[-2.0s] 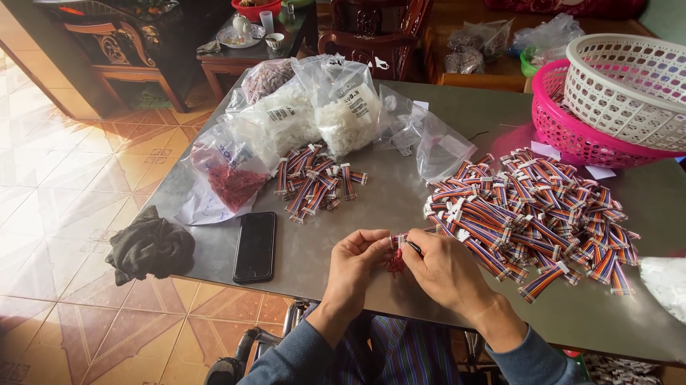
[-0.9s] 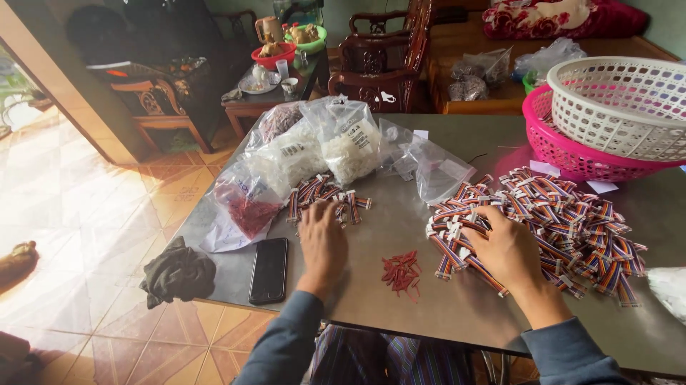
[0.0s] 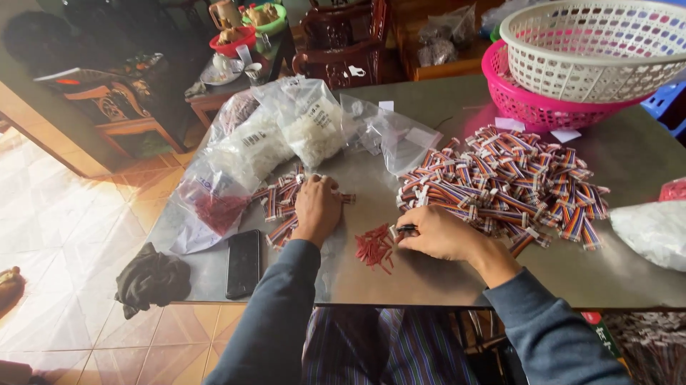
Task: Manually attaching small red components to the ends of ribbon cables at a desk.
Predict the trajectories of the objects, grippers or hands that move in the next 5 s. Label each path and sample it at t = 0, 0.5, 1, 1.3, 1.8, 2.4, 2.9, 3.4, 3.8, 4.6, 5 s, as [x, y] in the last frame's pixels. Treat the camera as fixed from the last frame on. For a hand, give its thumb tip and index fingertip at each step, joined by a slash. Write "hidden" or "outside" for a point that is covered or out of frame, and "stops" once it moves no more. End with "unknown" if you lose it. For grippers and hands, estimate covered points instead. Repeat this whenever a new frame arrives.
small black hand tool: [406, 229] [392, 244] [409, 217] [388, 236] [381, 240] [373, 243] [377, 246] [390, 226] [417, 220] [402, 231] [407, 219]
striped ribbon cable: hidden [317, 215] [336, 224] [366, 222] [363, 239] [359, 240] [367, 240] [374, 220] hidden hidden hidden
striped ribbon cable: hidden hidden hidden hidden hidden hidden hidden hidden hidden [325, 191] [354, 211]
left hand: [340, 196]/[335, 189] [333, 207]/[332, 199] [336, 233]/[337, 224] [346, 237]/[347, 229] [358, 241]/[362, 233] [353, 240]/[358, 234] [361, 243]/[363, 238] [353, 232]/[349, 220] [302, 224]/[303, 212] [298, 202]/[299, 193] [343, 228]/[344, 220]
right hand: [406, 245]/[399, 234] [391, 254]/[392, 252] [391, 222]/[387, 220] [363, 242]/[356, 235] [365, 240]/[362, 228] [353, 256]/[349, 230] [377, 247]/[387, 256] [388, 235]/[384, 229] [406, 228]/[406, 221] [395, 240]/[398, 239] [399, 228]/[395, 222]

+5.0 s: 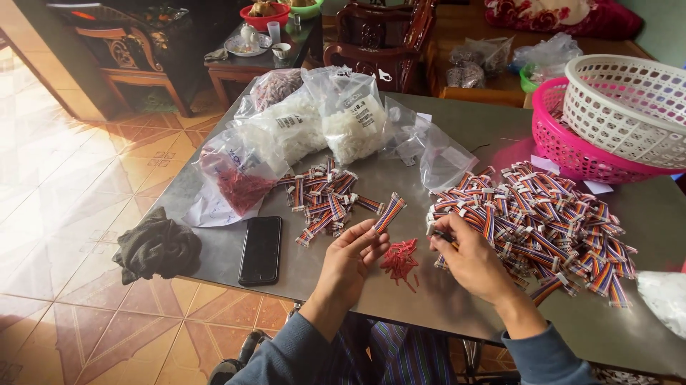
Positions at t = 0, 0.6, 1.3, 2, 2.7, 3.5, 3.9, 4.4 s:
small black hand tool: [443, 235] [423, 245] [424, 245] [418, 252] [421, 239] [439, 244] stops
striped ribbon cable: [388, 215] [402, 238] [402, 243] [403, 245] [404, 243] hidden hidden hidden
left hand: [375, 230]/[374, 222] [393, 242]/[393, 232] [394, 241]/[394, 238] [396, 244]/[395, 238] [391, 243]/[390, 236] [349, 227]/[348, 214] [370, 195]/[364, 186] [372, 169]/[388, 156]
right hand: [433, 242]/[429, 235] [410, 242]/[408, 232] [391, 253]/[398, 247] [410, 249]/[418, 261] [405, 258]/[408, 232] [434, 264]/[430, 248] stops

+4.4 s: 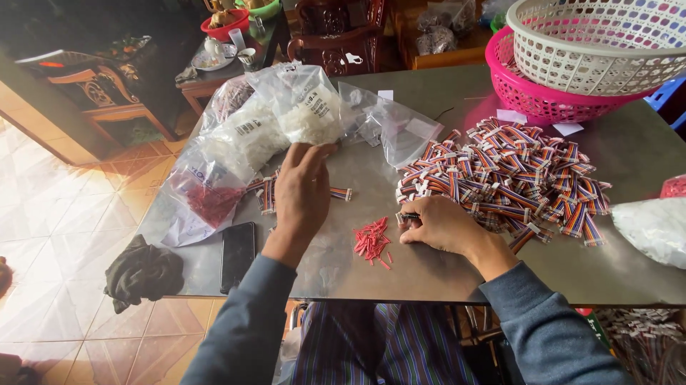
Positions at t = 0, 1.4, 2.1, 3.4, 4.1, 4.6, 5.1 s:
small black hand tool: [409, 218] [390, 228] [373, 232] [442, 184] [399, 224] stops
striped ribbon cable: [340, 194] [340, 194] [340, 194] [340, 194] [340, 194] [347, 195] [349, 204]
left hand: [322, 162]/[333, 146] [353, 231]/[352, 223] [355, 233]/[358, 228] [334, 216]/[327, 195] [316, 207]/[315, 190] [344, 196]/[350, 189] [347, 171]/[355, 161]
right hand: [405, 241]/[402, 225] [363, 232]/[365, 232] [355, 245]/[348, 226] [429, 196]/[437, 183] [397, 232]/[400, 230] [400, 231]/[401, 228] [395, 226]/[397, 225]

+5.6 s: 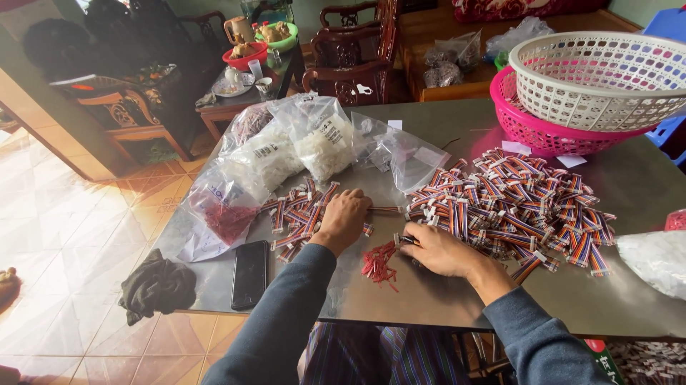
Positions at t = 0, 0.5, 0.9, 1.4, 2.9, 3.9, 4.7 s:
small black hand tool: [408, 240] [409, 236] [407, 243] [408, 241] [406, 237] [376, 262] [378, 256]
striped ribbon cable: [384, 210] [366, 231] [361, 230] [363, 227] [367, 232] [361, 254] [372, 253]
left hand: [363, 213]/[368, 211] [345, 243]/[344, 232] [344, 244]/[346, 236] [344, 244]/[346, 235] [346, 245]/[347, 237] [360, 254]/[367, 251] [367, 257]/[367, 255]
right hand: [405, 253]/[407, 249] [405, 247]/[398, 234] [398, 252]/[394, 241] [388, 246]/[389, 241] [390, 239]/[389, 237] [362, 263]/[357, 249] [384, 259]/[394, 272]

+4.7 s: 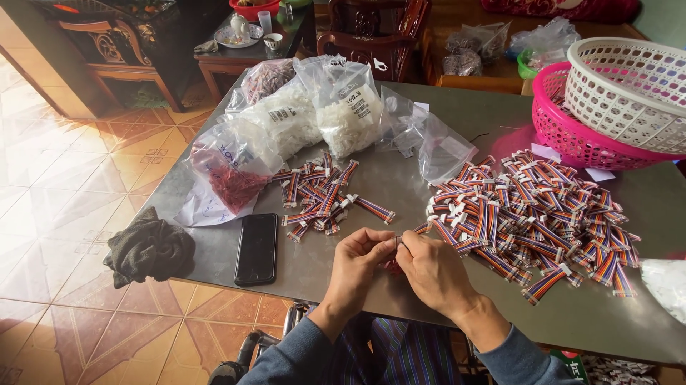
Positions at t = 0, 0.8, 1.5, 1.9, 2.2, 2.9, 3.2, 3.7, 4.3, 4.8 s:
small black hand tool: [401, 243] [455, 225] [426, 228] [434, 226] [432, 232] [433, 234] [420, 244] [420, 251] [411, 247] [407, 249]
striped ribbon cable: [374, 209] [374, 209] [388, 196] [386, 222] [384, 220] [396, 231] [396, 235] [397, 242] stops
left hand: [394, 242]/[393, 241] [362, 209]/[369, 198] [371, 201]/[374, 196] [363, 226]/[363, 225] [359, 224]/[359, 214] [382, 235]/[382, 224] [385, 235]/[387, 226] [392, 237]/[395, 233] [393, 240]/[395, 233] [393, 242]/[394, 240]
right hand: [407, 246]/[416, 262] [445, 230]/[441, 220] [422, 236]/[422, 228] [425, 230]/[413, 225] [414, 234]/[410, 231] [404, 240]/[403, 231] [401, 238]/[400, 235] [392, 246]/[396, 242] [404, 247]/[416, 261] [404, 248]/[420, 260]

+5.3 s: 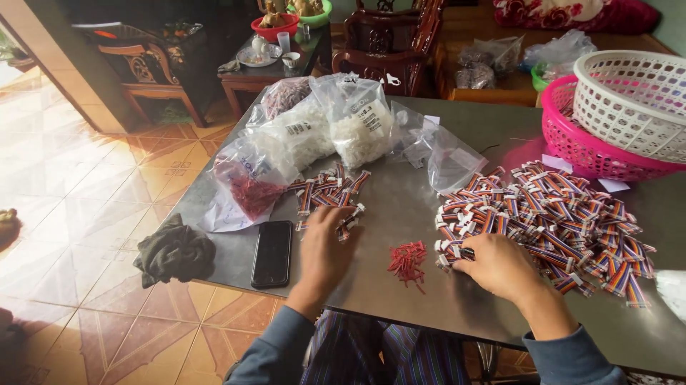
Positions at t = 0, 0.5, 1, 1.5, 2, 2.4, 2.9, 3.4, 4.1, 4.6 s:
small black hand tool: [465, 252] [450, 249] [435, 245] [435, 245] [441, 239] [439, 238] [450, 232] [456, 227] [426, 254] [428, 259]
striped ribbon cable: hidden hidden hidden hidden hidden hidden [393, 226] [397, 220] [407, 246] [407, 250]
left hand: [359, 229]/[353, 209] [343, 245]/[348, 232] [357, 207]/[351, 194] [353, 208]/[354, 198] [359, 212]/[359, 205] [375, 185]/[373, 181] [377, 240]/[375, 230] [388, 243]/[388, 241] [397, 251]/[400, 240] [396, 252]/[399, 245]
right hand: [461, 264]/[468, 262] [470, 257]/[481, 231] [431, 255]/[428, 249] [438, 252]/[432, 247] [443, 249]/[437, 241] [441, 248]/[434, 242] [443, 241]/[438, 234] [441, 235]/[435, 225] [414, 250]/[410, 235] [407, 257]/[415, 253]

